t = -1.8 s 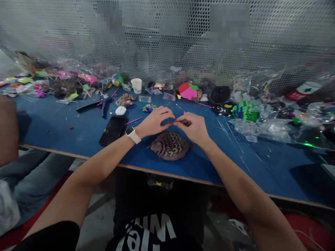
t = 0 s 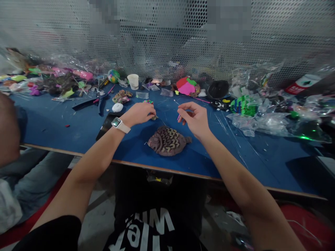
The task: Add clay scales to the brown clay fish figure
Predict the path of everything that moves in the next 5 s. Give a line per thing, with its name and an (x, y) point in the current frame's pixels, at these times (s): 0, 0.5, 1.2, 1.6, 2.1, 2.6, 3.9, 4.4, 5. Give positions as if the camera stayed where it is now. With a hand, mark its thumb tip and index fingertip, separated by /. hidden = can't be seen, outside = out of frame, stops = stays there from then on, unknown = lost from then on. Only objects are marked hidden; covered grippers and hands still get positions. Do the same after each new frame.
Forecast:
brown clay fish figure: (168, 142) (168, 142) (168, 142) (168, 142) (168, 142) (171, 124) stops
left hand: (152, 116)/(154, 117) (157, 118)/(154, 118) (159, 122)/(160, 115) (174, 133)/(170, 131) (175, 133)/(174, 128) (172, 114)/(171, 114) stops
right hand: (176, 109)/(178, 109) (171, 112)/(172, 113) (171, 115)/(171, 113) (171, 114)/(173, 116) (178, 109)/(178, 110) (181, 108)/(176, 108) (183, 105)/(179, 107) (186, 104)/(180, 105) (186, 105)/(180, 103)

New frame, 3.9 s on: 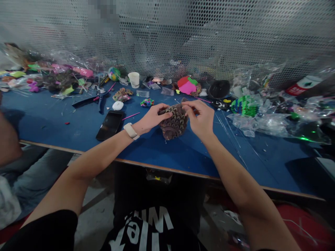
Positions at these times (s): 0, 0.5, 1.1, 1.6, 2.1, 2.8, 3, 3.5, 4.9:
right hand: (184, 104)/(180, 105) (187, 103)/(181, 104) (187, 104)/(181, 102) (186, 105)/(181, 102) (187, 107)/(181, 107) (183, 112)/(178, 112) (183, 111)/(178, 111) (181, 115)/(176, 113) (182, 114)/(179, 114)

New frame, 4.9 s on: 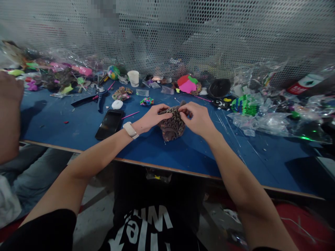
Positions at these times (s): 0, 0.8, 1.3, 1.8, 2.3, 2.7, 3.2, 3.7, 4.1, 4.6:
brown clay fish figure: (172, 123) (175, 121) (174, 123) (168, 138) stops
small brown clay lump: hidden hidden hidden hidden (156, 116) (166, 112) (165, 113) (162, 109) (165, 115) (163, 113)
left hand: (174, 114)/(172, 113) (174, 112)/(174, 109) (173, 113)/(174, 111) (176, 126)/(175, 125) (156, 119)/(159, 116) (168, 116)/(173, 105) (175, 114)/(174, 111) (166, 112)/(168, 109) (173, 121)/(175, 112) (170, 113)/(174, 112)
right hand: (182, 113)/(179, 113) (179, 106)/(186, 107) (177, 108)/(178, 109) (172, 126)/(174, 128) (173, 121)/(182, 127) (174, 118)/(172, 113) (173, 116)/(171, 116) (202, 95)/(203, 97) (171, 117)/(170, 119) (177, 112)/(175, 113)

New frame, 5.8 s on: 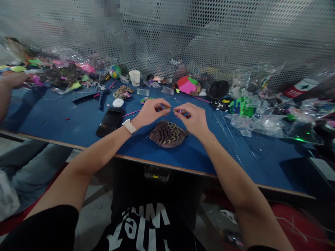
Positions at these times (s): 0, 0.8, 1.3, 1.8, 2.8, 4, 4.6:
brown clay fish figure: (168, 134) (168, 134) (168, 134) (168, 134) (168, 134) (170, 112) (169, 111)
left hand: (170, 110)/(170, 109) (167, 110)/(166, 112) (164, 113)/(165, 111) (162, 116)/(160, 114) (171, 122)/(169, 126) (170, 107)/(168, 102) (170, 107)/(169, 103)
right hand: (175, 112)/(172, 112) (177, 110)/(176, 110) (178, 107)/(177, 109) (178, 108)/(176, 106) (176, 111)/(173, 110) (182, 105)/(181, 111) (181, 107)/(179, 105)

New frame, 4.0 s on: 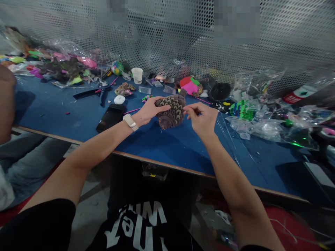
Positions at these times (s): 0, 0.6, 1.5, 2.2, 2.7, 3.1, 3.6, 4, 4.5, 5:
brown clay fish figure: (171, 112) (171, 110) (175, 119) (174, 118) (172, 133) stops
left hand: (172, 107)/(170, 101) (172, 106)/(170, 102) (175, 115)/(171, 111) (174, 109)/(176, 101) (173, 125)/(176, 118) (176, 111)/(176, 110) (178, 112)/(176, 112) (179, 110)/(177, 110) (179, 110)/(175, 112) (180, 113)/(174, 118)
right hand: (184, 105)/(182, 110) (182, 107)/(181, 105) (188, 103)/(185, 101) (180, 109)/(178, 108) (179, 110)/(176, 109) (177, 110)/(176, 112) (177, 111)/(176, 111) (177, 110)/(176, 110) (176, 111)/(175, 112) (175, 112)/(174, 113)

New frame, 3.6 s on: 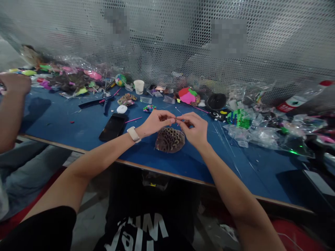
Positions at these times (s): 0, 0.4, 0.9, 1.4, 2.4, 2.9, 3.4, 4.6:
left hand: (178, 121)/(175, 121) (178, 119)/(177, 119) (178, 120)/(174, 121) (179, 122)/(174, 127) (178, 120)/(176, 121) (177, 119)/(177, 115) (174, 119)/(177, 118) (174, 130)/(172, 121)
right hand: (177, 120)/(176, 120) (176, 119)/(175, 119) (176, 120)/(174, 121) (175, 121)/(174, 122) (177, 120)/(174, 120) (174, 117)/(177, 119) (173, 119)/(180, 121) (178, 116)/(180, 114)

